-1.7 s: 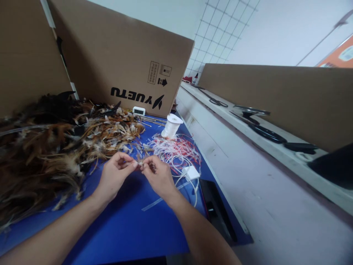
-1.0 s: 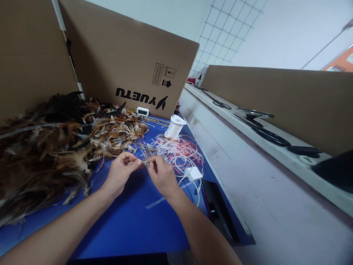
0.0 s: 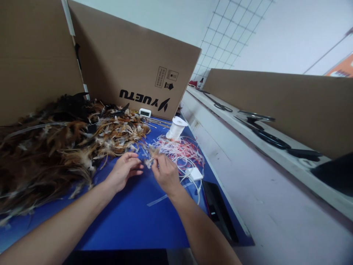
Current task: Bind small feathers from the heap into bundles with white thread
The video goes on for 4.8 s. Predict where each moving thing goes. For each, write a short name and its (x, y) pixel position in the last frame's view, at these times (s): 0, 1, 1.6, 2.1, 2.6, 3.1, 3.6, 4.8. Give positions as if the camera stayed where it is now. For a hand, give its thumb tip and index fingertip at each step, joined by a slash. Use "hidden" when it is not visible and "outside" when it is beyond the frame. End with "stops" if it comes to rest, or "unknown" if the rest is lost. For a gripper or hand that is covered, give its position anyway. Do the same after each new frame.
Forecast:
small brown feather bundle: (151, 157) (146, 151) (145, 151) (147, 155) (105, 151) (36, 142) hidden hidden
left hand: (142, 160)/(138, 156) (144, 155)/(141, 159) (143, 155)/(139, 161) (145, 164)/(141, 168) (111, 163)/(107, 165) (46, 164)/(31, 166) unknown
right hand: (156, 160)/(153, 162) (157, 159)/(154, 157) (150, 165)/(146, 163) (145, 168)/(144, 173) (147, 165)/(147, 165) (151, 163)/(150, 162) (151, 164)/(148, 163) (179, 146)/(175, 146)

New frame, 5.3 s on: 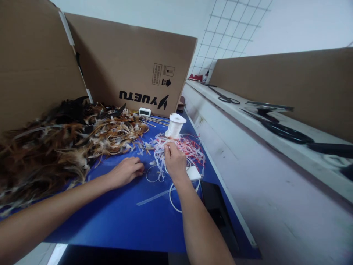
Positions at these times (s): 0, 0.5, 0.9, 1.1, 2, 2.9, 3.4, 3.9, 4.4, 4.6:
small brown and white feather bundle: hidden (147, 146) (148, 146) (148, 145) (144, 141) (141, 149) (140, 150) (140, 156) (147, 155) (147, 155)
left hand: (143, 173)/(142, 175) (141, 144)/(143, 146) (151, 148)/(151, 149) (151, 143)/(149, 145) (145, 136)/(142, 137) (140, 147)/(138, 149) (138, 149)/(135, 148) (140, 153)/(138, 152) (144, 157)/(142, 162) (146, 160)/(143, 167)
right hand: (166, 146)/(165, 147) (167, 146)/(167, 147) (166, 147)/(168, 149) (166, 147)/(168, 149) (164, 150)/(161, 149) (157, 154)/(152, 158) (164, 153)/(160, 149) (143, 161)/(141, 163) (145, 156)/(148, 160) (145, 156)/(149, 160)

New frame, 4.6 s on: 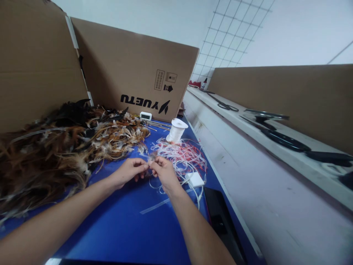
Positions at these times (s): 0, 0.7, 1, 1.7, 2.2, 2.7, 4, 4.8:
small brown and white feather bundle: (151, 160) (155, 158) (152, 158) (153, 160) (153, 161) (141, 149) (144, 155) (146, 158)
left hand: (151, 166)/(147, 173) (145, 163)/(144, 160) (149, 164)/(149, 168) (150, 165)/(146, 166) (150, 165)/(147, 170) (137, 151)/(135, 153) (140, 156)/(139, 160) (143, 160)/(140, 161)
right hand: (149, 162)/(153, 165) (153, 158)/(155, 163) (149, 161)/(153, 165) (148, 162)/(149, 162) (150, 164)/(152, 157) (144, 172)/(146, 168) (147, 161)/(148, 165) (142, 165)/(145, 165)

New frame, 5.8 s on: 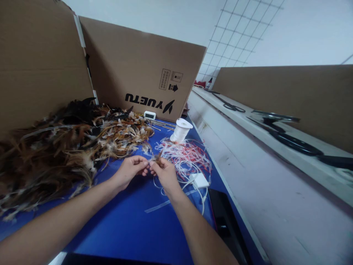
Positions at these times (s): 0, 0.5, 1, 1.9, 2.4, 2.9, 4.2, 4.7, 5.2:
small brown and white feather bundle: (155, 160) (155, 159) (154, 161) (133, 145) (134, 149) (134, 146) (138, 152) stops
small brown feather: hidden hidden hidden (143, 148) (147, 149) (148, 142) hidden hidden hidden
left hand: (152, 163)/(149, 165) (153, 164)/(149, 169) (152, 168)/(148, 173) (130, 150)/(129, 156) (133, 153)/(132, 159) (132, 152)/(131, 158) (137, 158)/(137, 165) stops
right hand: (150, 162)/(151, 164) (151, 162)/(153, 166) (150, 165)/(152, 169) (148, 169)/(147, 169) (154, 149)/(151, 149) (154, 145)/(155, 146) (141, 155)/(141, 152) stops

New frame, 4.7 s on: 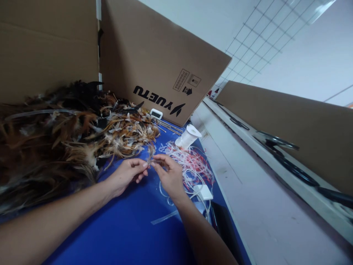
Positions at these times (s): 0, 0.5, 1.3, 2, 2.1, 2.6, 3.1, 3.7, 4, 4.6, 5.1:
small brown and white feather bundle: (151, 158) (150, 157) (138, 145) (137, 146) (138, 146) (139, 148) (139, 148) (139, 149) (139, 149) (143, 154) (147, 160)
slender brown feather: hidden hidden (152, 151) (153, 149) (153, 150) (150, 164) (151, 169) (151, 158) (151, 163) (150, 160) hidden
left hand: (150, 165)/(147, 172) (151, 165)/(146, 172) (134, 147)/(134, 153) (136, 148)/(135, 153) (136, 150)/(135, 154) (138, 151)/(136, 156) (139, 151)/(136, 156) (139, 152)/(136, 157) (140, 152)/(136, 157) (144, 156)/(141, 162) (145, 167)/(144, 170)
right hand: (153, 163)/(152, 158) (153, 163)/(153, 157) (161, 159)/(158, 158) (154, 149)/(158, 150) (155, 152)/(159, 150) (155, 162)/(155, 160) (155, 171)/(151, 165) (155, 167)/(153, 169) (159, 163)/(155, 164) (155, 163)/(156, 162) (144, 171)/(142, 172)

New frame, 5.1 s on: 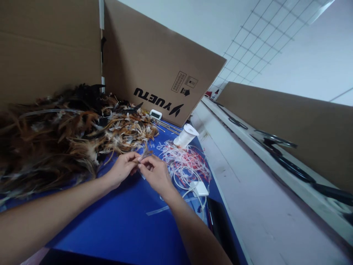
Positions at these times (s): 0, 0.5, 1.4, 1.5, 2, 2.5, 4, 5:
small brown and white feather bundle: (144, 155) (145, 154) (146, 156) (146, 155) (147, 158) (147, 159) (131, 138) (137, 142)
left hand: (142, 162)/(141, 164) (144, 156)/(140, 162) (147, 162)/(142, 169) (147, 162)/(143, 168) (148, 164)/(144, 170) (148, 164)/(144, 169) (131, 138)/(128, 145) (136, 145)/(133, 152)
right hand: (141, 165)/(139, 166) (147, 159)/(150, 159) (146, 163)/(148, 160) (146, 162)/(149, 161) (145, 166)/(148, 165) (144, 167)/(148, 164) (155, 151)/(151, 151) (155, 145)/(153, 144)

